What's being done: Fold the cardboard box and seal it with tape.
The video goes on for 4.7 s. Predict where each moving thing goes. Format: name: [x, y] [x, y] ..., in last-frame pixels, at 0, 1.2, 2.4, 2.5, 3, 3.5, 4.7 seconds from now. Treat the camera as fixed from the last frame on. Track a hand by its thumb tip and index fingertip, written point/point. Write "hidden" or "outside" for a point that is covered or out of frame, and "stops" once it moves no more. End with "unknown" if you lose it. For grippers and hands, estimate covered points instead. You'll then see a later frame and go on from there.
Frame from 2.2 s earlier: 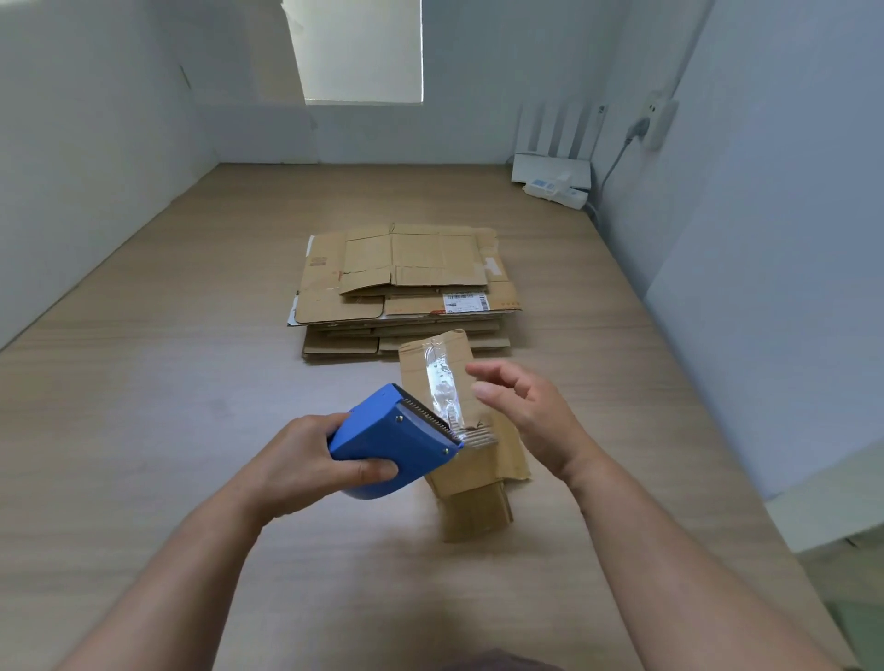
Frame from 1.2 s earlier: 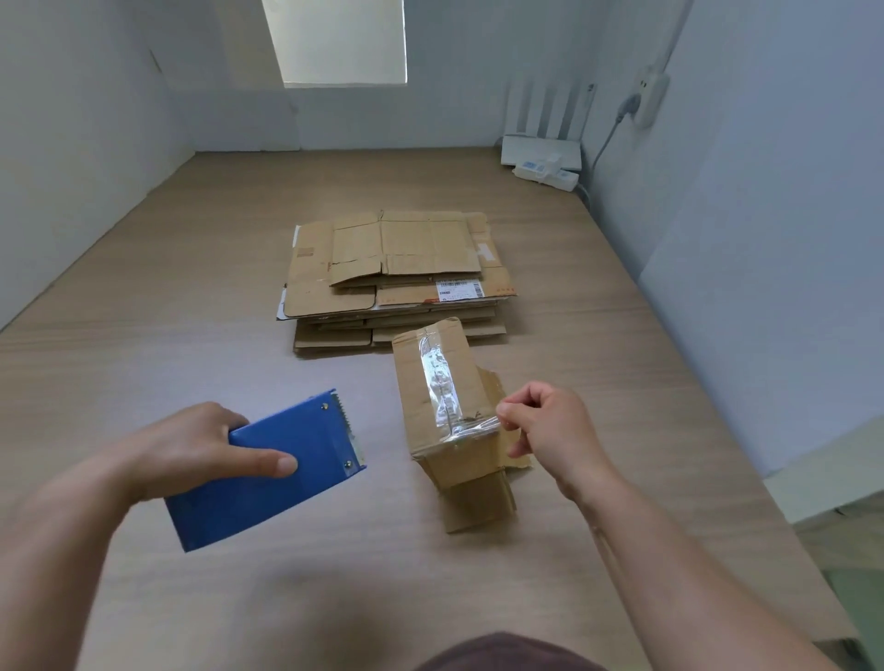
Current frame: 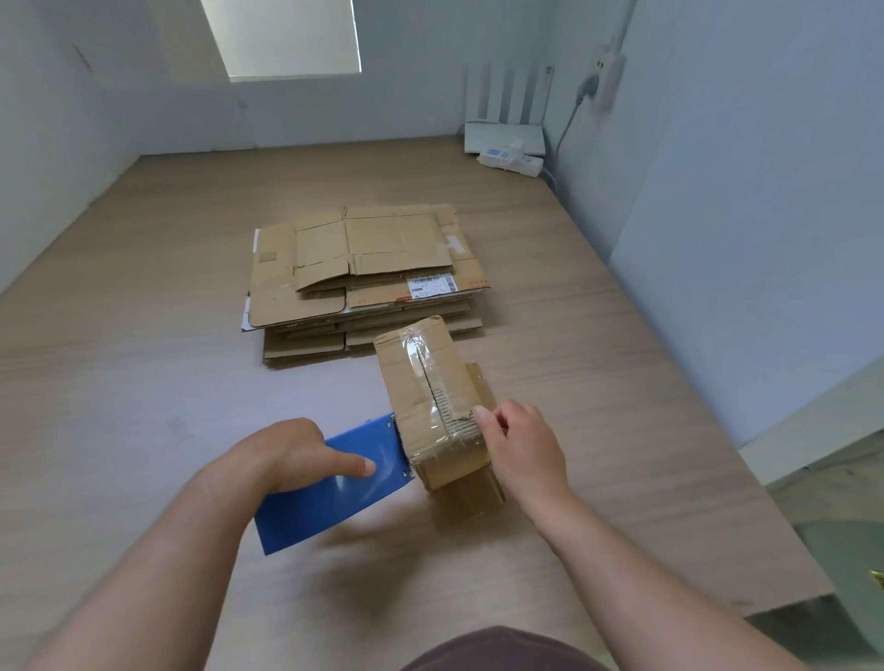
blue tape dispenser: [336, 483] [277, 492] stops
small narrow cardboard box: [434, 404] [438, 407] [447, 405] [446, 404] [451, 401] [457, 399] [474, 416]
left hand: [370, 458]/[324, 468] [391, 443]/[384, 421] [422, 445]/[421, 415] [417, 442]/[421, 427] [419, 444]/[421, 459] [430, 434]/[428, 454] [438, 398]/[406, 370]
right hand: [482, 405]/[492, 433] [484, 405]/[498, 425] [481, 429]/[500, 426] [483, 426]/[499, 429] [494, 427]/[508, 432] [496, 424]/[521, 429] [515, 382]/[532, 340]

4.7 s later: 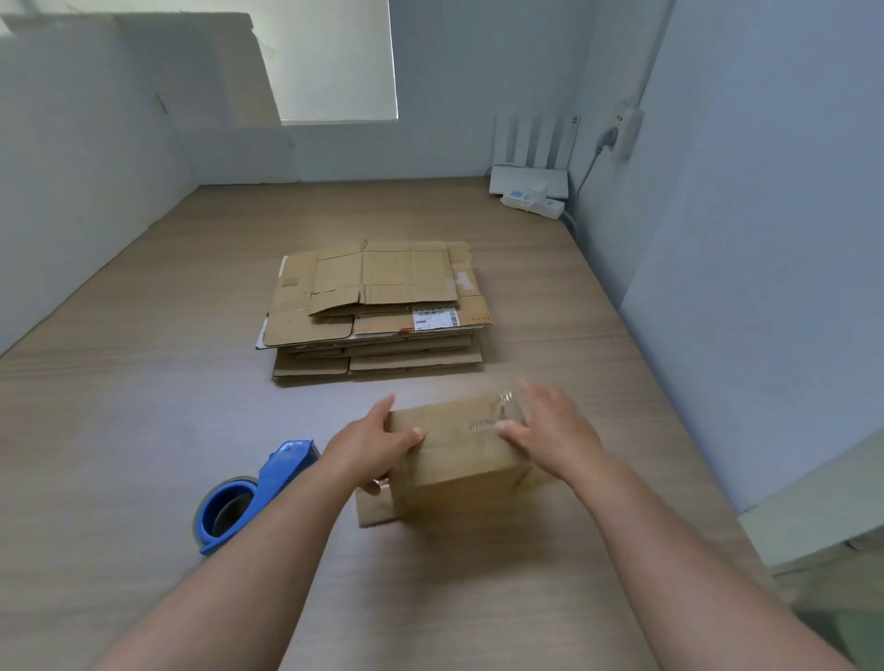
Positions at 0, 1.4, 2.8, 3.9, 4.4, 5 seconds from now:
blue tape dispenser: [253, 495] [297, 456] [391, 444] [289, 476] [305, 474] [328, 477]
small narrow cardboard box: [456, 450] [428, 428] [438, 429] [438, 429] [438, 429] [429, 425]
left hand: [419, 429]/[395, 399] [308, 466]/[287, 468] [389, 468]/[393, 441] [325, 458]/[298, 470] [351, 453]/[307, 461] [364, 455]/[321, 456]
right hand: [496, 420]/[519, 380] [441, 423]/[462, 395] [449, 403]/[434, 402] [506, 435]/[500, 446] [498, 453]/[496, 459] [468, 428]/[486, 454]

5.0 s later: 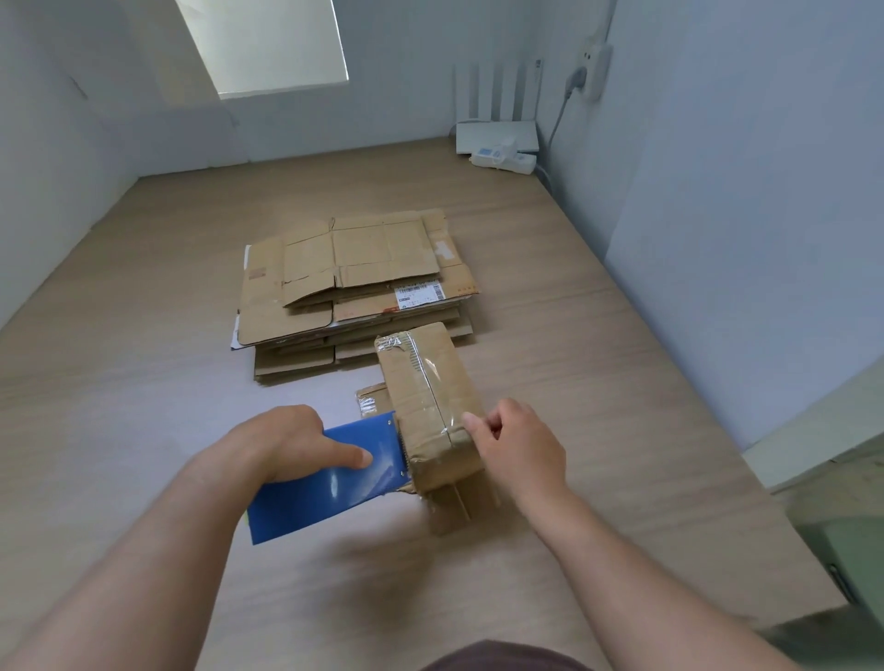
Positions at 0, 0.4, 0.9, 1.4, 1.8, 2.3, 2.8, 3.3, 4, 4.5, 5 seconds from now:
blue tape dispenser: [331, 477] [303, 495] [280, 468] [271, 483] stops
small narrow cardboard box: [430, 408] [427, 410] [426, 412] [427, 407] [433, 409] [430, 414] [411, 409] [411, 412] [417, 405] [437, 404] [420, 387]
left hand: [366, 448]/[320, 455] [311, 467]/[283, 472] [294, 473]/[262, 473] [404, 426]/[394, 424] [438, 441]/[412, 410] [387, 446]/[389, 420] [378, 447]/[368, 437] [374, 458]/[381, 448] [363, 417]/[349, 387] [386, 327]/[404, 341] [360, 352]/[381, 368]
right hand: [471, 406]/[492, 429] [469, 410]/[492, 434] [464, 407]/[489, 430] [434, 421]/[476, 436] [447, 442]/[487, 445] [476, 432]/[498, 436] [464, 448]/[468, 459] [452, 448]/[471, 453] [454, 372]/[443, 387] [451, 329]/[448, 342] [468, 361]/[465, 385]

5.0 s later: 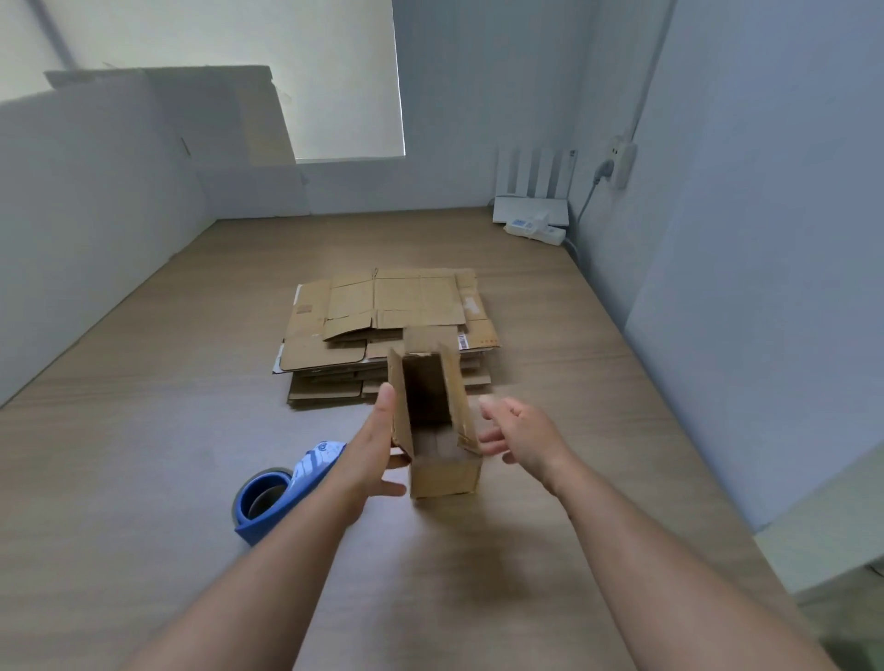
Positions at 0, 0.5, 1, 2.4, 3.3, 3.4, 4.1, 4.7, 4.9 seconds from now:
small narrow cardboard box: [437, 422] [438, 422] [329, 422] hidden hidden hidden hidden hidden hidden
left hand: [389, 382]/[403, 402] [387, 431]/[388, 412] [283, 451]/[267, 425] unknown
right hand: [482, 404]/[477, 426] [502, 419]/[504, 437] [389, 406]/[392, 436] unknown

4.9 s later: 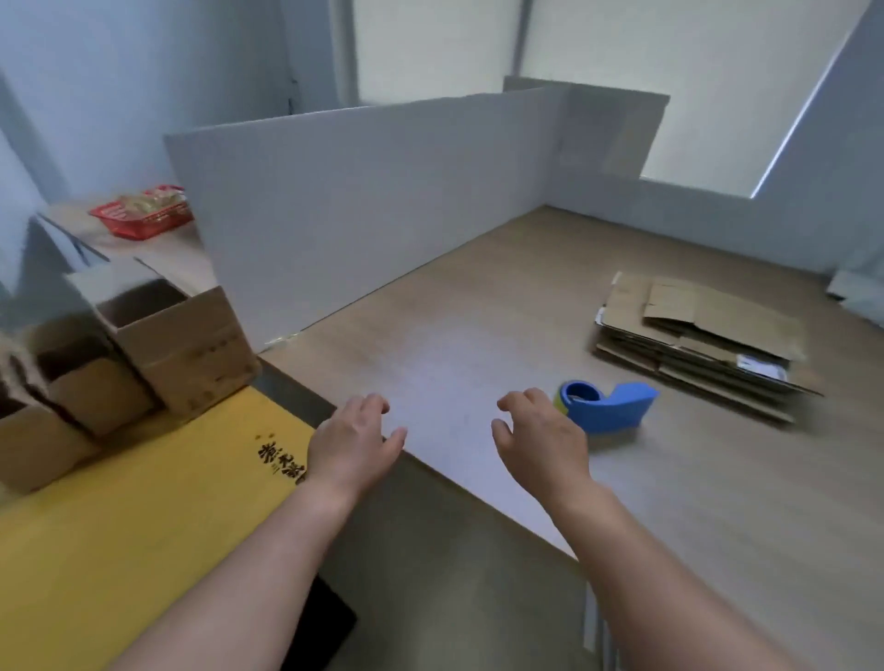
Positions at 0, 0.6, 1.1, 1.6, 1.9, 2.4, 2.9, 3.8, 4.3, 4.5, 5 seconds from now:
cardboard box with white label: [721, 315] [721, 315] [721, 315] [708, 317] [744, 325] [792, 400] [769, 427] [758, 434] [756, 425] [755, 424] [724, 425]
left hand: [404, 416]/[385, 398] [652, 373]/[632, 338] [688, 309]/[673, 276] [675, 324]/[661, 303] [705, 296]/[700, 293] [744, 347]/[741, 367] [771, 403]/[740, 392] [737, 395]/[722, 368] [732, 381]/[717, 357] [731, 380]/[716, 357] [693, 383]/[681, 360]
right hand: [502, 410]/[499, 391] [751, 416]/[747, 402] [767, 352]/[785, 343] [751, 354]/[781, 350] [817, 354]/[861, 334] outside [840, 440]/[827, 412] [831, 429]/[829, 404] [824, 415]/[825, 392] [824, 414]/[824, 391] [785, 413]/[786, 395]

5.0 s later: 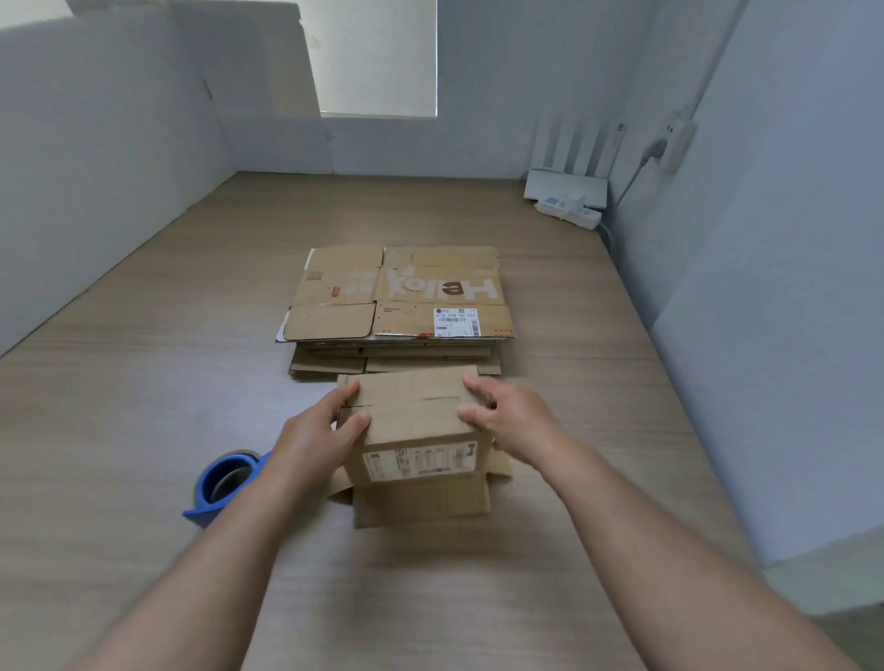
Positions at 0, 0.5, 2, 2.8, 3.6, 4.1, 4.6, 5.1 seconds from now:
blue tape dispenser: [228, 486] [228, 486] [220, 435] [350, 445] [296, 448] [313, 441] [340, 437] [342, 439]
cardboard box with white label: [416, 436] [402, 465] [390, 468] [410, 471] stops
left hand: [362, 409]/[351, 376] [352, 447]/[345, 414] [257, 441]/[244, 426] [357, 467]/[348, 432] [341, 437]/[300, 431] [367, 434]/[323, 420] [385, 436]/[348, 407] [389, 435]/[350, 410]
right hand: [457, 407]/[463, 374] [448, 441]/[453, 408] [434, 446]/[456, 409] [420, 432]/[425, 390] [477, 410]/[473, 428] [496, 416]/[480, 424] [504, 436]/[492, 445] [495, 431]/[489, 446]

